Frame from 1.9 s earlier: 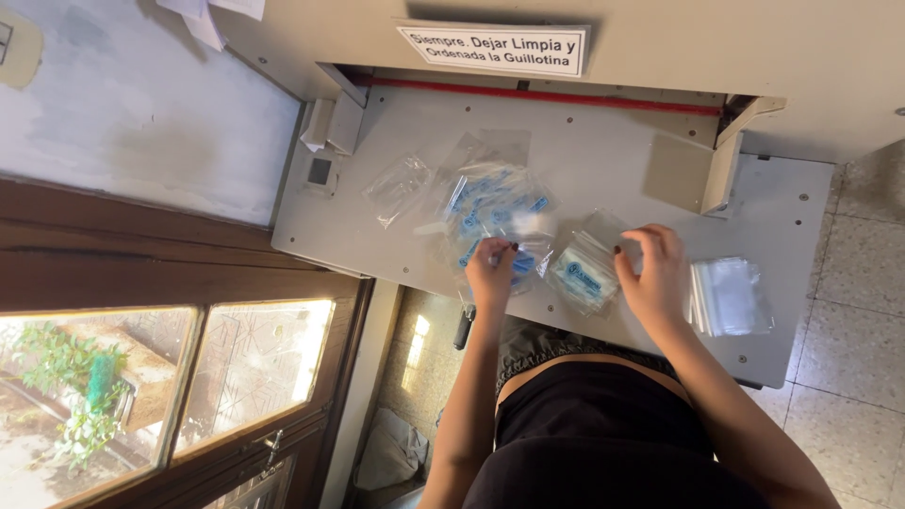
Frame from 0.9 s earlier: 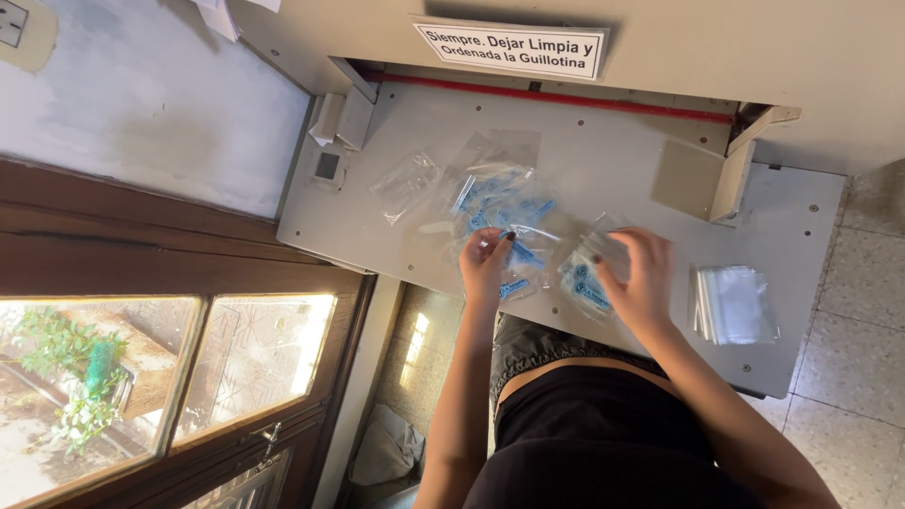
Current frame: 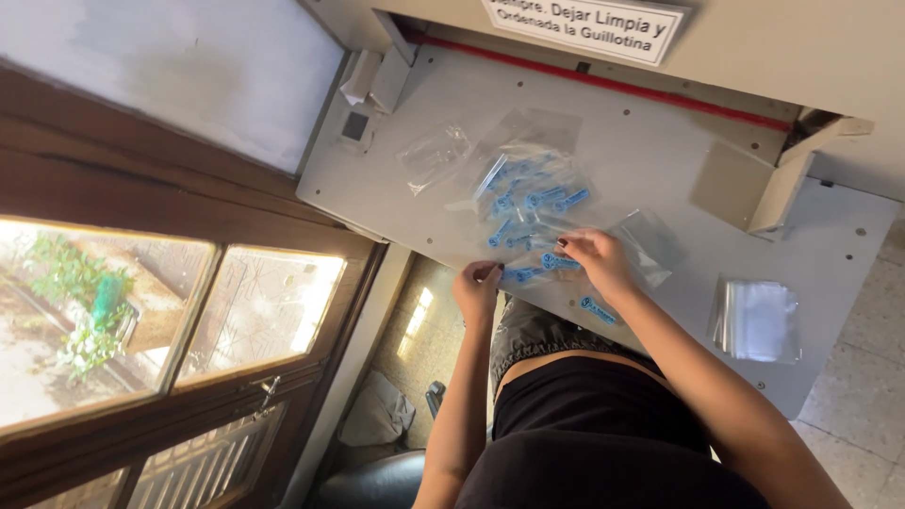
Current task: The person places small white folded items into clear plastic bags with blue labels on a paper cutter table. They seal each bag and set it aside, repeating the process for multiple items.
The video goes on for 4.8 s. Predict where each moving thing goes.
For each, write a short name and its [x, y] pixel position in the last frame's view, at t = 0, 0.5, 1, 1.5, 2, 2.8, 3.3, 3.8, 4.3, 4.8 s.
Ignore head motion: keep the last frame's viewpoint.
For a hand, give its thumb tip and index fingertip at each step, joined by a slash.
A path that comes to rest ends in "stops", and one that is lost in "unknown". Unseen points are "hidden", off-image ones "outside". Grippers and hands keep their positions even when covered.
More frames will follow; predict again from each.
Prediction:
stack of clear bags with blue labels: [622, 276] [622, 276] [622, 276] [622, 276] [642, 271] [665, 265] [646, 258] [660, 272] [661, 274] [649, 284]
clear bag with blue label: [534, 269] [525, 256] [596, 260] [713, 324] hidden hidden hidden hidden hidden hidden
left hand: [502, 268]/[494, 266] [512, 251]/[501, 245] [550, 223]/[557, 216] [633, 256]/[641, 231] [631, 250]/[609, 236] [657, 264]/[672, 266] [612, 248]/[638, 218] [642, 279]/[641, 264] [655, 279]/[655, 256] [635, 279]/[621, 270]
right hand: [557, 242]/[559, 238] [536, 237]/[538, 234] [608, 240]/[622, 226] [728, 328]/[745, 305] [646, 280]/[700, 260] [664, 285]/[686, 250] [660, 284]/[667, 277] [662, 284]/[682, 269] [659, 281]/[675, 271] [660, 292]/[683, 308]

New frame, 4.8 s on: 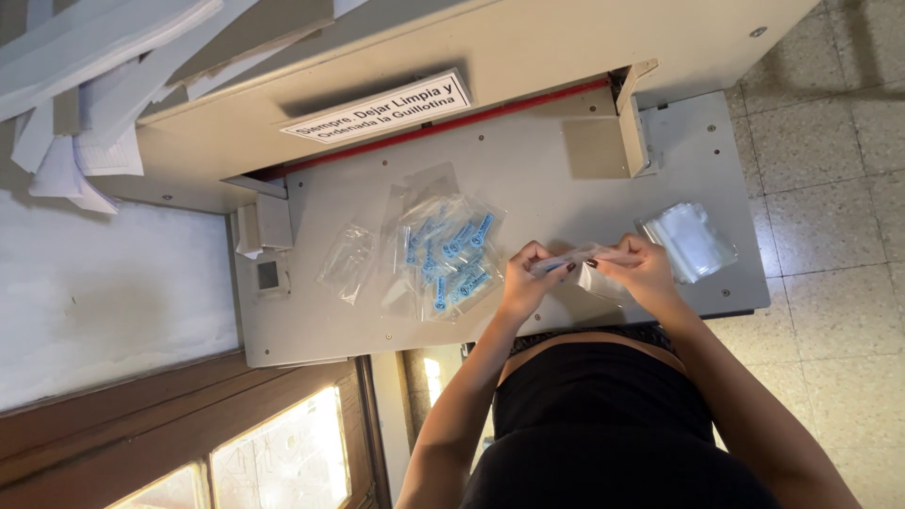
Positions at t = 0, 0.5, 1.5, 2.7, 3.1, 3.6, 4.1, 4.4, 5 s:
stack of clear bags with blue labels: [584, 264] [594, 301] [612, 292] [602, 285] [600, 299] [604, 306] [610, 307] [610, 305] [606, 272]
stack of whitish clear zip bags: [689, 242] [689, 242] [695, 240] [643, 243] [608, 309] [606, 317] [607, 315] [603, 311] [595, 273]
left hand: [572, 265]/[557, 265] [582, 315]/[582, 298] [578, 301]/[580, 269] [574, 291]/[572, 239] [582, 266]/[596, 274] [591, 302]/[593, 287] [588, 301]/[593, 285] [582, 283]/[592, 279] [594, 286]/[594, 268]
right hand: [599, 263]/[625, 266] [595, 298]/[595, 288] [658, 265]/[645, 243] [660, 245]/[666, 242] [608, 285]/[608, 292] [611, 293]/[611, 301] [610, 294]/[605, 295] [594, 293]/[597, 297] [644, 262]/[633, 251]

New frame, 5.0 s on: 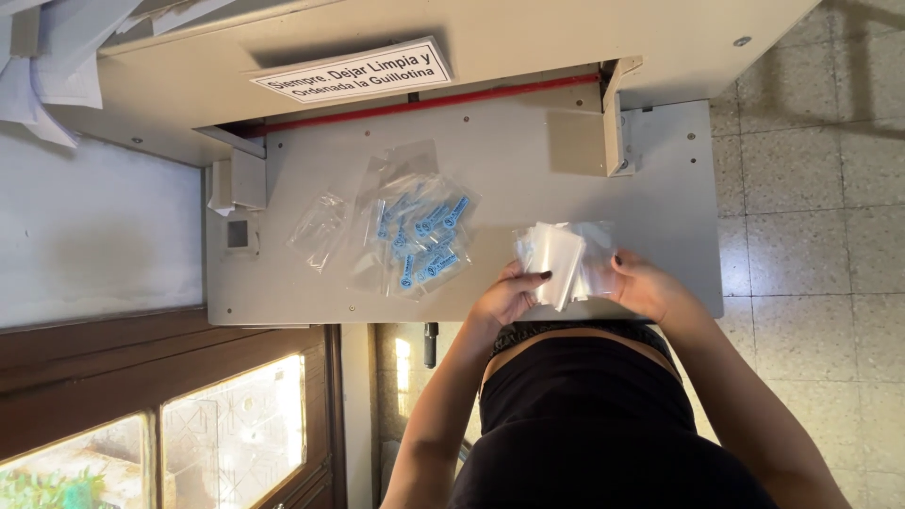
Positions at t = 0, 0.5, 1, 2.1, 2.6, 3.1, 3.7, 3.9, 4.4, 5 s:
stack of clear bags with blue labels: [566, 263] [568, 273] [558, 258] [570, 287] [564, 288] [561, 284] [567, 266] [558, 259] [553, 260] [542, 249]
stack of whitish clear zip bags: [554, 263] [568, 278] [564, 263] hidden hidden hidden hidden hidden hidden hidden
loose pile of blue-labeled bags: [420, 232] [420, 232] [420, 232] [420, 232] [420, 232] [420, 232] [420, 232] [413, 226] [403, 227] [400, 225]
left hand: [553, 276]/[556, 259] [556, 272]/[552, 254] [543, 237]/[536, 224] [552, 254]/[550, 259] [584, 281]/[544, 267] [539, 277]/[542, 274] [427, 269]/[388, 254] [383, 282]/[378, 261] [464, 227]/[435, 193] [412, 200]/[427, 207]
right hand: [605, 258]/[596, 247] [585, 263]/[594, 257] [559, 232]/[565, 230] [562, 271]/[569, 257] [598, 256]/[590, 283] [582, 281]/[593, 224] [559, 265]/[564, 258] [553, 263]/[563, 253] [542, 261]/[556, 254] [540, 250]/[536, 238]

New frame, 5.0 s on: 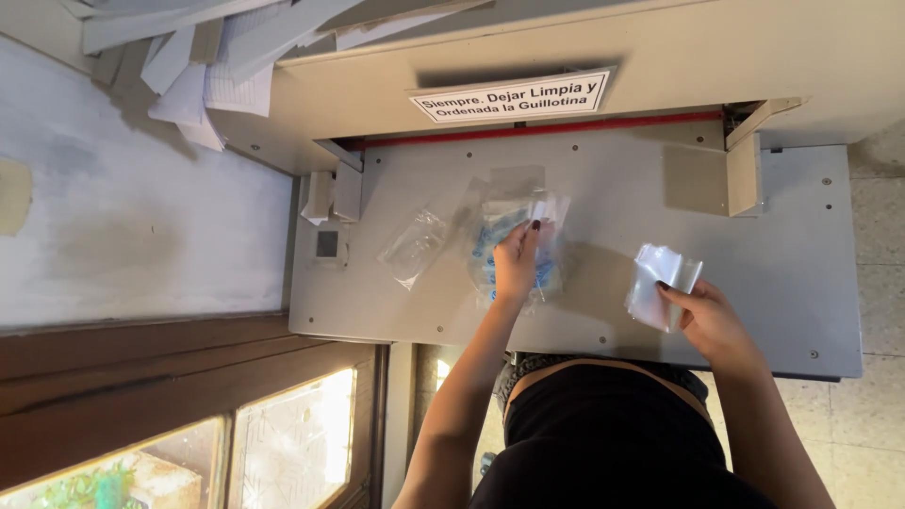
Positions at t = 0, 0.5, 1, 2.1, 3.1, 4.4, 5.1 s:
stack of clear bags with blue labels: [663, 287] [720, 274] [678, 288] [713, 291] [746, 311] [825, 331] [799, 239]
clear bag with blue label: [544, 226] [612, 272] [622, 301] [706, 294] [706, 294] [766, 293] [745, 298]
clear bag with blue label: hidden hidden hidden [634, 263] [627, 256] [649, 282] [623, 279]
left hand: [534, 226]/[545, 235] [583, 305]/[630, 294] [603, 314]/[641, 321] [625, 262]/[624, 252] [624, 253]/[627, 250] [703, 309]/[728, 290] [617, 273]/[614, 268]
right hand: [663, 288]/[656, 275] [724, 278]/[723, 255] [683, 292]/[651, 267] [716, 300]/[705, 265] [749, 316]/[731, 273] [811, 346]/[814, 316] [808, 246]/[819, 224]

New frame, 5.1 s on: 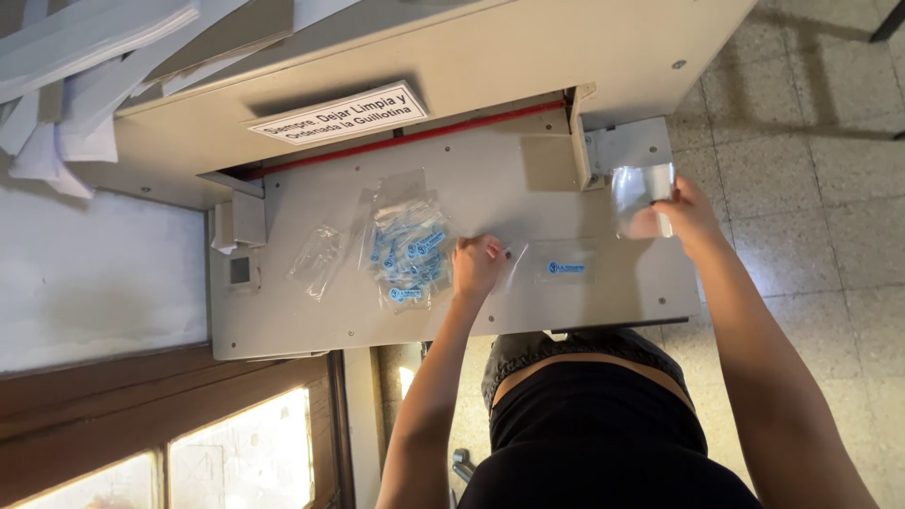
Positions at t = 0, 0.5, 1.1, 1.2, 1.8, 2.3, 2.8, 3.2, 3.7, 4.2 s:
stack of clear bags with blue labels: [643, 201] [638, 201] [645, 228] [640, 232] [616, 245] [497, 304] [499, 296] [491, 293] [504, 303] [496, 301]
clear bag with blue label: [563, 264] [563, 264] [563, 264] [563, 264] [563, 264] [563, 263] [563, 262] [542, 268] [563, 254] [549, 246]
clear bag with blue label: [506, 260] [550, 243] [543, 290] [537, 296] [497, 300] hidden hidden hidden hidden hidden
left hand: [503, 255]/[500, 251] [556, 280]/[550, 278] [549, 299]/[556, 300] [540, 307]/[548, 304] [467, 328]/[453, 306] [494, 313]/[490, 312] [484, 310]/[471, 309] [505, 288]/[499, 275] [522, 271]/[522, 266] [490, 291]/[492, 289]
right hand: [650, 206]/[658, 185] [640, 202]/[648, 193] [649, 228]/[651, 217] [642, 232]/[644, 219] [616, 247]/[610, 225] [514, 283]/[510, 265] [572, 253]/[574, 244] [556, 243]/[553, 261] [616, 221]/[600, 236] [563, 248]/[566, 234]

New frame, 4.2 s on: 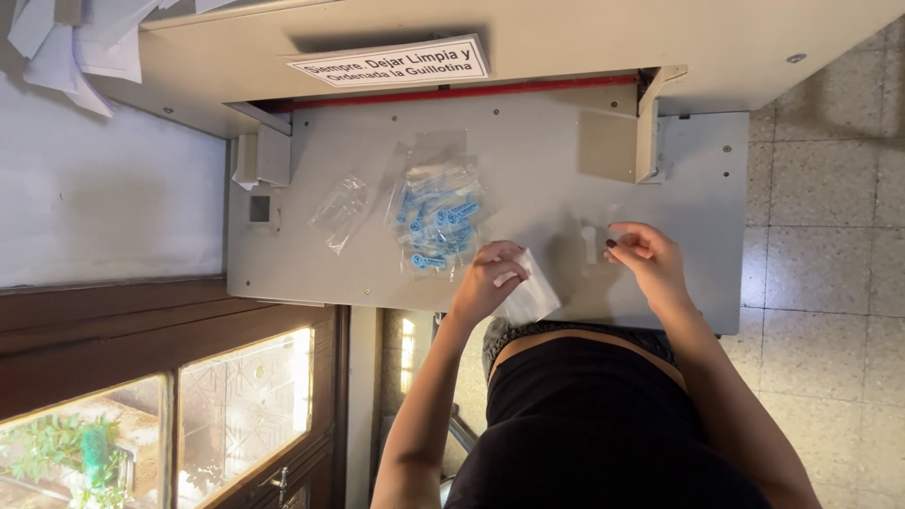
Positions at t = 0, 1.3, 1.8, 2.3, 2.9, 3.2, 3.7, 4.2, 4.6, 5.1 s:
stack of clear bags with blue labels: [526, 288] [509, 268] [558, 257] [568, 273] [541, 267] [561, 258] [638, 259] [636, 257] [638, 260] [646, 259]
clear bag with blue label: hidden [424, 262] [424, 262] [424, 262] [424, 262] [423, 262] [426, 264] [434, 276] [534, 305] [533, 274]
left hand: [521, 277]/[524, 275] [492, 268]/[481, 229] [540, 254]/[543, 246] [562, 291]/[557, 260] [511, 283]/[521, 270] [444, 254]/[433, 262] [414, 270]/[413, 265] [418, 278]/[415, 280] [523, 293]/[522, 284] [530, 268]/[500, 243]
right hand: [608, 245]/[613, 229] [517, 261]/[518, 250] [562, 253]/[578, 236] [551, 259]/[557, 248] [540, 264]/[543, 252] [552, 263]/[558, 261] [618, 255]/[632, 261] [627, 261]/[641, 261] [621, 258]/[633, 257] [636, 255]/[639, 255]

